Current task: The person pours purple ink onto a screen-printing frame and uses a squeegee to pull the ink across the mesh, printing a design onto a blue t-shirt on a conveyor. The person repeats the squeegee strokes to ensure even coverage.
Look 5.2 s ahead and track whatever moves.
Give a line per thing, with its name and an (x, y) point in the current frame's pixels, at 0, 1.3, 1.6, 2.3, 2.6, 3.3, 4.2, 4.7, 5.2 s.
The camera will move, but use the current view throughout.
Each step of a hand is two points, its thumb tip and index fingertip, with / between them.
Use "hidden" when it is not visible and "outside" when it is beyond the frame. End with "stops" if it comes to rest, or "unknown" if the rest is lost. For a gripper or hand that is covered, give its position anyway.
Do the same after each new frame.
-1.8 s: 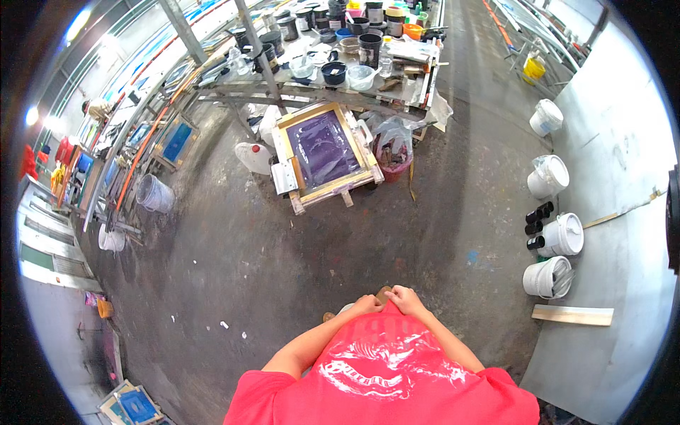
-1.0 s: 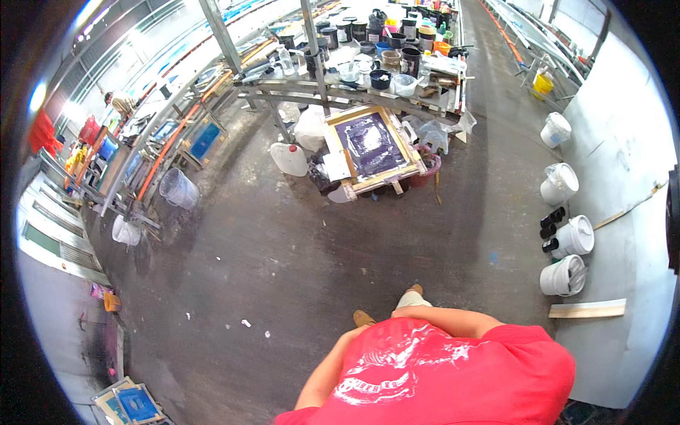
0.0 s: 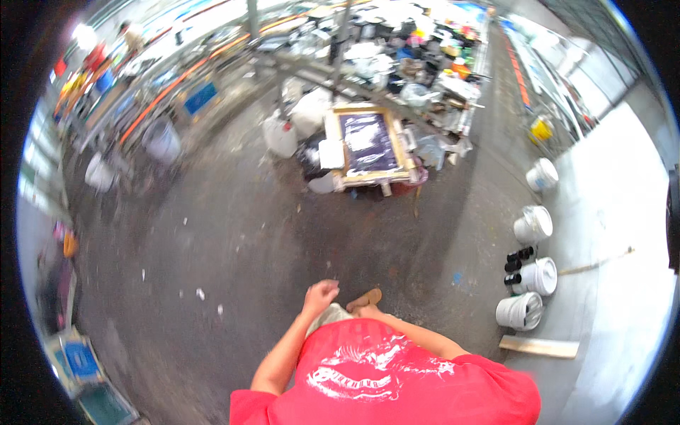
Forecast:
metal-handled squeegee: (331, 153) (331, 153) (331, 153) (331, 153) (331, 153) (331, 153) (335, 143) (348, 121) (375, 138)
clear plastic bottle with yellow cap: (440, 87) (440, 87) (440, 87) (440, 87) (440, 87) (446, 93) (447, 166) (458, 170) (453, 165)
left hand: (338, 290)/(337, 283) (439, 224)/(438, 223) (323, 288)/(316, 296) (352, 245)/(350, 252) (351, 243)/(349, 249) (373, 267)/(370, 272) (326, 152)/(322, 155) (342, 137)/(335, 131) (357, 146)/(362, 145)
right hand: (351, 318)/(356, 317) (376, 286)/(381, 295) (396, 275)/(395, 284) (425, 252)/(426, 252) (467, 156)/(468, 155) (439, 90)/(448, 91) (440, 191)/(445, 183) (451, 194)/(455, 186) (444, 187)/(448, 179)

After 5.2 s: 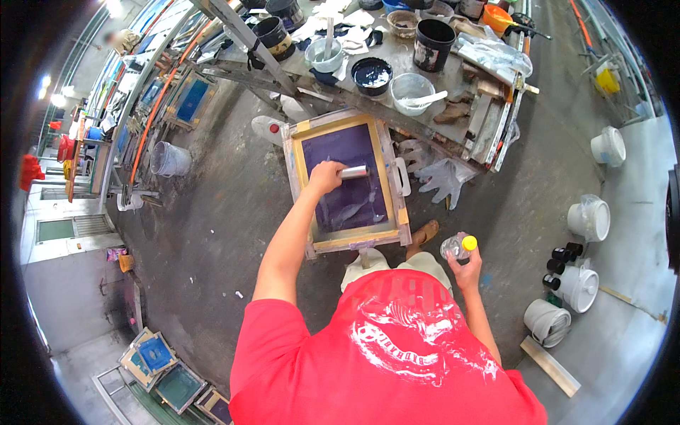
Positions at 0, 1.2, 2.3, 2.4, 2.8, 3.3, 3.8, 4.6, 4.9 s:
metal-handled squeegee: (354, 173) (341, 224) (343, 222) (317, 217) (369, 203) (308, 213) (304, 215) (371, 205) (321, 215)
clear plastic bottle with yellow cap: (458, 248) (420, 266) (447, 229) (448, 224) (421, 217) (398, 217) (389, 217) (427, 217) (432, 222)
left hand: (337, 176)/(345, 170) (332, 232)/(336, 221) (326, 231)/(326, 224) (323, 229)/(318, 228) (373, 211)/(369, 214) (316, 220)/(311, 222) (311, 219)/(308, 223) (375, 209)/(370, 216) (324, 218)/(320, 224)
right hand: (449, 254)/(462, 237) (413, 274)/(425, 255) (439, 238)/(449, 212) (440, 233)/(449, 206) (424, 232)/(423, 201) (413, 227)/(408, 208) (403, 224)/(398, 208) (425, 229)/(432, 201) (429, 234)/(435, 207)

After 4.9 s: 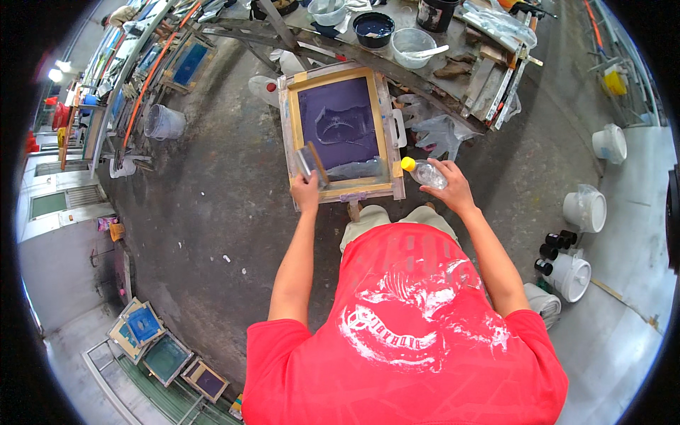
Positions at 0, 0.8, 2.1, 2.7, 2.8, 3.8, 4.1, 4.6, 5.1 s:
metal-handled squeegee: (310, 165) (317, 162) (296, 166) (367, 153) (365, 156) (304, 164) (293, 162) (305, 164) (357, 154)
clear plastic bottle with yellow cap: (427, 174) (405, 169) (374, 171) (458, 110) (465, 104) (391, 168) (371, 169) (378, 169) (397, 157)
left hand: (314, 170)/(309, 177) (321, 169)/(318, 177) (300, 171)/(297, 174) (367, 159)/(363, 161) (363, 162)/(360, 164) (309, 171)/(305, 176) (297, 168)/(294, 170) (310, 170)/(304, 172) (353, 161)/(348, 166)
right hand: (423, 188)/(430, 160) (415, 182)/(412, 153) (395, 178)/(389, 162) (452, 134)/(466, 108) (457, 129)/(470, 104) (407, 180)/(401, 160) (391, 177)/(387, 164) (399, 180)/(390, 157) (414, 175)/(412, 146)

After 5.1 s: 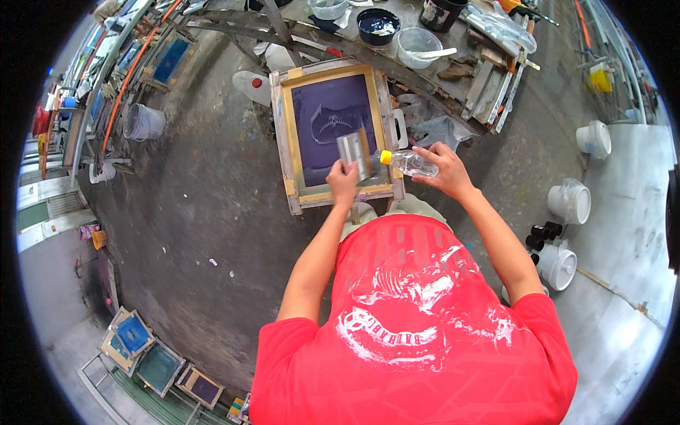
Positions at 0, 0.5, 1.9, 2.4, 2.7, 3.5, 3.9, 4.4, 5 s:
wooden screen-printing frame with purple mesh: (335, 131) (335, 131) (335, 131) (335, 131) (335, 131) (261, 156) (161, 165) (113, 135) (127, 50)
metal-handled squeegee: (355, 154) (338, 157) (298, 166) (345, 165) (296, 170) (230, 198) (150, 212) (109, 184) (108, 79)
clear plastic bottle with yellow cap: (410, 163) (405, 170) (487, 25) (468, 24) (468, 24) hidden hidden hidden hidden
left hand: (352, 161)/(345, 166) (336, 165)/(329, 167) (306, 173)/(299, 176) (349, 166)/(341, 175) (297, 172)/(291, 181) (215, 197)/(226, 200) (138, 215)/(149, 217) (99, 187)/(109, 187) (101, 79)/(108, 81)
right hand: (417, 177)/(416, 149) (417, 180)/(409, 156) (459, 32)/(480, 28) (477, 49)/(485, 37) (411, 162)/(408, 143) (327, 133)/(326, 128) (195, 131)/(196, 121) (131, 97)/(130, 97) (143, 38)/(143, 35)

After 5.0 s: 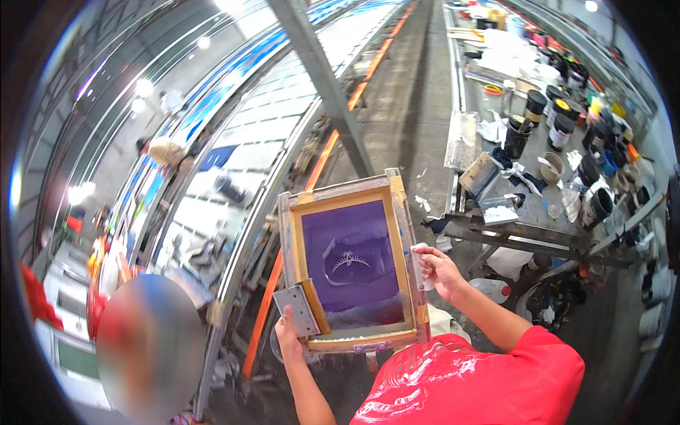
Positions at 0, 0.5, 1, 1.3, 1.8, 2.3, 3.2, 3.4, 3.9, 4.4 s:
wooden screen-printing frame with purple mesh: (352, 266) (377, 136) (401, 69) (413, 52) (412, 36) (402, 27) (409, 14) (410, 12) (418, 8) (417, 4)
metal-handled squeegee: (301, 309) (331, 170) (373, 94) (392, 73) (391, 54) (387, 48) (397, 30) (399, 27) (407, 20) (407, 15)
left hand: (286, 308)/(295, 310) (322, 162)/(326, 174) (366, 87)/(370, 95) (385, 66)/(388, 74) (384, 49)/(386, 56) (381, 45)/(384, 50) (393, 27)/(395, 32) (396, 24)/(398, 28) (404, 18)/(404, 21) (404, 13)/(406, 16)
right hand: (422, 257)/(416, 252) (434, 163)/(434, 160) (456, 86)/(456, 86) (462, 77)/(463, 77) (446, 55)/(446, 54) (431, 37)/(431, 37) (429, 22)/(429, 22) (430, 20)/(429, 21) (434, 17)/(434, 17) (431, 10)/(431, 11)

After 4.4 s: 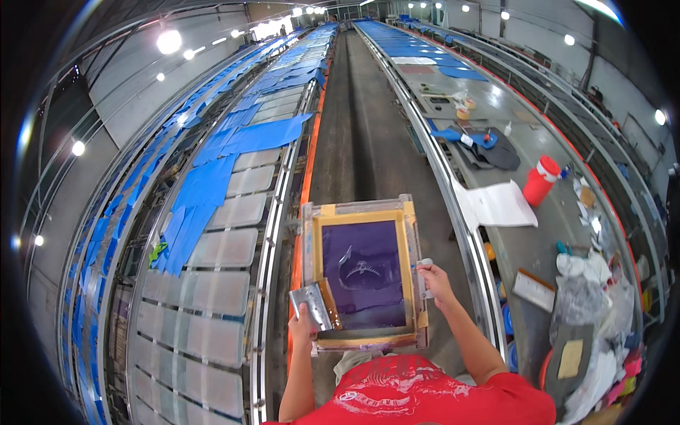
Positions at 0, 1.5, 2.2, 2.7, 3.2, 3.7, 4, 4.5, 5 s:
wooden screen-printing frame with purple mesh: (362, 276) (360, 115) (353, 91) (354, 80) (349, 68) (357, 61) (365, 57) (381, 55) (400, 54)
metal-handled squeegee: (314, 307) (335, 133) (330, 102) (335, 89) (331, 76) (339, 65) (347, 61) (364, 58) (389, 54)
left hand: (303, 303)/(311, 310) (328, 129)/(332, 136) (325, 98)/(326, 105) (330, 86)/(331, 92) (328, 73)/(328, 79) (336, 61)/(336, 66) (345, 57)/(346, 62) (362, 53)/(362, 59) (388, 50)/(389, 55)
right hand: (421, 271)/(418, 270) (386, 110)/(385, 111) (375, 89)/(373, 89) (372, 76)/(371, 77) (365, 66)/(364, 67) (370, 61)/(369, 62) (377, 55)/(377, 56) (392, 55)/(395, 56) (409, 57)/(412, 59)

